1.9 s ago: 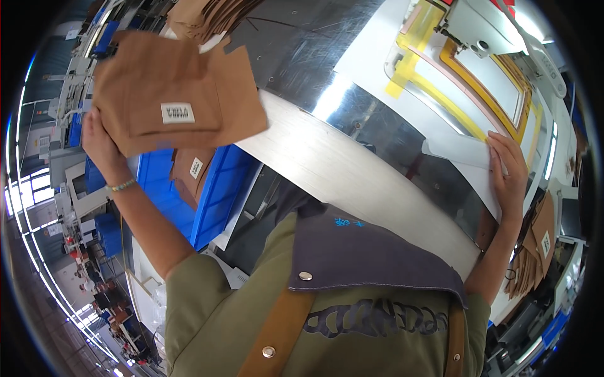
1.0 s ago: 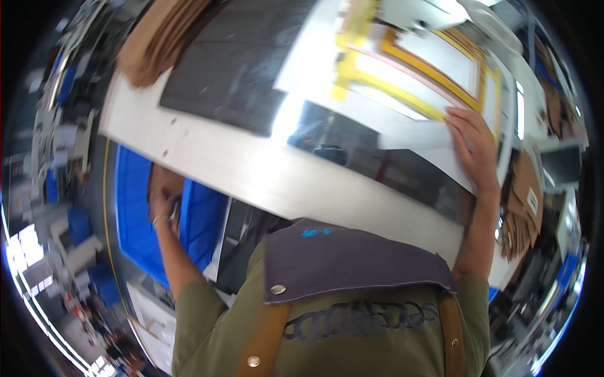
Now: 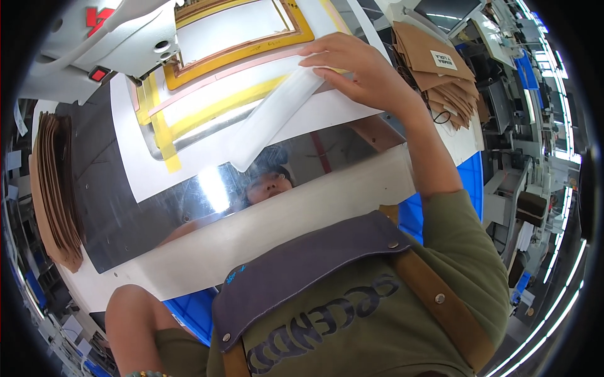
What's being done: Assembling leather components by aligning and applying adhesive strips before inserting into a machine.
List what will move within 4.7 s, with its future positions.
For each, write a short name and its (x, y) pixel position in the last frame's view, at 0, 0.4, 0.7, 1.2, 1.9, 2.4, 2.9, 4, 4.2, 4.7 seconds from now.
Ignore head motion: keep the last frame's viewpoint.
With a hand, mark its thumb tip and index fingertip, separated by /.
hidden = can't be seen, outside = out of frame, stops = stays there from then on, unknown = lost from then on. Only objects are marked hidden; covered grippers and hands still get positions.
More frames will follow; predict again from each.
translucent white strip: (276, 115) (262, 122) (267, 121) (263, 122) (258, 128) (247, 121) (238, 87) (212, 98) (206, 102) (218, 100)
right hand: (321, 72)/(305, 62) (273, 99)/(257, 84) (279, 74)/(274, 65) (277, 81)/(271, 74) (281, 123)/(267, 102) (269, 117)/(273, 101) (279, 68)/(278, 57) (235, 92)/(227, 79) (227, 100)/(220, 87) (221, 96)/(223, 87)

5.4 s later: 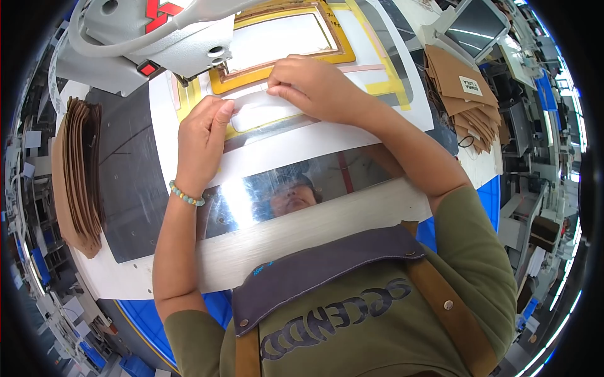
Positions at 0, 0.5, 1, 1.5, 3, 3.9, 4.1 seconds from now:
translucent white strip: (269, 110) (292, 104) stops
thin white backing sheet: (253, 100) (261, 51) (239, 61) (270, 49) (276, 47) (290, 48) (283, 47)
left hand: (232, 108)/(233, 108) (227, 131)/(217, 101) (237, 122)/(215, 90) (236, 124)/(215, 87) (232, 121)/(215, 90) (106, 128)/(98, 117) (59, 171)/(58, 168)
right hand: (271, 93)/(275, 88) (280, 49)/(290, 49) (254, 68)/(264, 66) (310, 38)/(312, 38) (316, 25)/(317, 34) (317, 40)/(298, 35) (320, 36)/(306, 34)

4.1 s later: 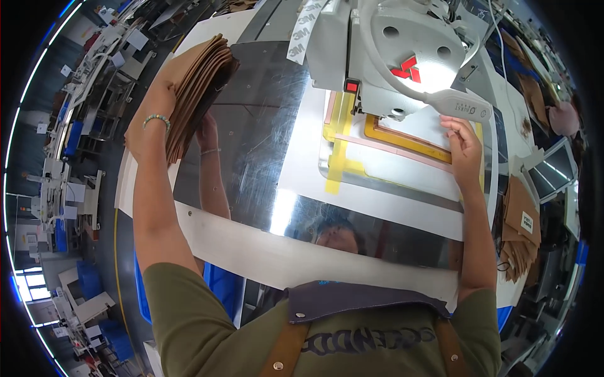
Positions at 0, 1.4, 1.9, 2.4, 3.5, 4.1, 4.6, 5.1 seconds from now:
large brown notched panel: (159, 94) (194, 109) (273, 125) (298, 120) (444, 137) (445, 136) (434, 134) (433, 131)
left hand: (170, 83)/(170, 80) (206, 116)/(209, 106) (230, 178)/(238, 168) (204, 166)/(214, 152) (321, 147)/(337, 122) (323, 148)/(339, 122) (325, 142)/(334, 121) (327, 153)/(338, 128)
right hand: (451, 135)/(443, 127) (437, 147)/(428, 141) (338, 163)/(331, 156) (362, 160)/(364, 160) (462, 193)/(472, 174) (464, 193)/(476, 173) (465, 196)/(471, 173) (464, 196)/(471, 173)

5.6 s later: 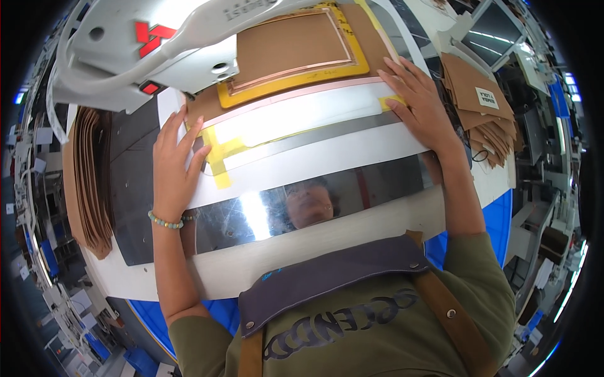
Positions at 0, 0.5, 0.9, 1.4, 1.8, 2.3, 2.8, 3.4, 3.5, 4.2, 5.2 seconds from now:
large brown notched panel: (288, 52) (335, 38) stops
brown pocket piece with white label: (477, 91) (477, 91) (460, 84) (277, 42) (257, 60) (268, 49) (277, 46) (273, 41) (273, 40) (265, 58) (297, 108)
left hand: (204, 147)/(201, 120) (191, 147)/(192, 119) (192, 146)/(193, 118) (186, 109)/(186, 96) (211, 91)/(218, 75) (174, 89)/(175, 74) (212, 69)/(223, 53) (211, 66)/(218, 43) (212, 66)/(216, 42) (207, 78)/(211, 65) outside
right hand: (388, 100)/(384, 73) (456, 71)/(456, 54) (478, 87)/(482, 87) (298, 27)/(292, 23) (269, 54)/(263, 51) (255, 84)/(227, 93) (256, 85)/(228, 96) (257, 78)/(233, 88) (255, 79)/(232, 89) (254, 70)/(235, 73) (306, 82)/(289, 76)

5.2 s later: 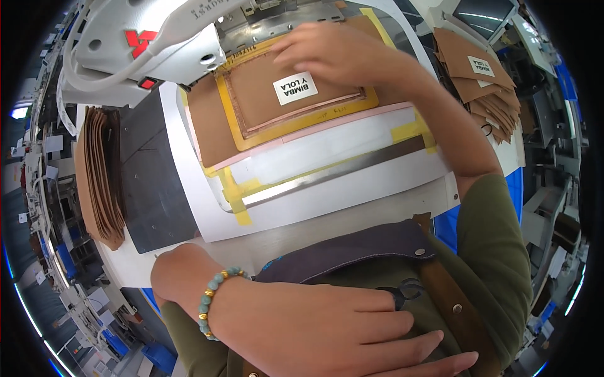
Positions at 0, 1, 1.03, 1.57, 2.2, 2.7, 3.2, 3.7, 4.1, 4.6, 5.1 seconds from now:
large brown notched panel: (293, 102) (291, 87) (291, 86) (283, 87) (278, 88) (271, 95) (247, 104) (223, 114) stops
brown pocket piece with white label: (293, 90) (289, 85) (289, 85) (283, 85) (278, 89) (271, 95) (244, 105) (220, 114) stops
left hand: (375, 373)/(431, 364) (270, 123)/(266, 87) (271, 123)/(267, 86) (265, 118)/(260, 84) (275, 113)/(266, 83) (288, 108)/(279, 81) (266, 104)/(262, 82) (229, 120)/(230, 95) (230, 144)/(235, 117) (236, 136)/(245, 111) (233, 123)/(248, 102)
right hand: (298, 65)/(281, 62) (347, 71)/(327, 55) (348, 71)/(327, 54) (347, 68)/(324, 52) (334, 71)/(318, 59) (319, 78)/(313, 72) (294, 86)/(279, 75) (282, 98)/(271, 87) (289, 94)/(257, 87) (276, 113)/(254, 102) (287, 130)/(261, 124)

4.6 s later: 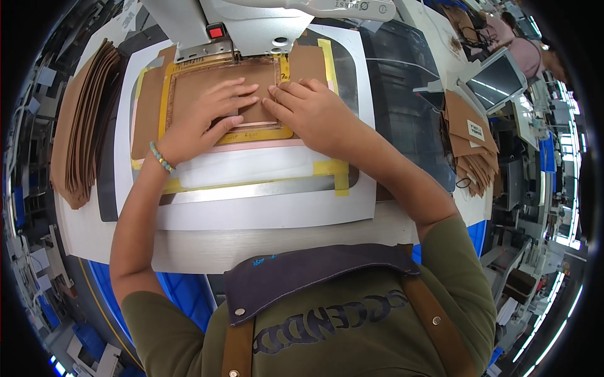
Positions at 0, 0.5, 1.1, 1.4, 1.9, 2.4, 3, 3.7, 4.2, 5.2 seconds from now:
large brown notched panel: (231, 97) (232, 96) (229, 97) (229, 95) (224, 84) (229, 67) (232, 64) (227, 70) (288, 59) (151, 126)
brown pocket piece with white label: (226, 96) (228, 95) (226, 95) (224, 94) (221, 84) (225, 65) (224, 62) (219, 67) (286, 55) (153, 123)
left hand: (240, 125)/(257, 103) (240, 111)/(262, 96) (239, 111)/(260, 96) (239, 108)/(259, 94) (239, 94)/(260, 83) (245, 80)/(258, 65) (216, 78)/(226, 65) (140, 94)/(138, 74) (195, 81)/(194, 58) (110, 207)/(96, 178)
right hand: (287, 116)/(270, 98) (294, 136)/(272, 121) (290, 143)/(274, 130) (288, 141)/(272, 129) (284, 128)/(269, 117) (283, 102)/(267, 88) (331, 117)/(316, 104) (375, 97)/(364, 85) (370, 78)/(379, 56) (385, 69)/(389, 51)

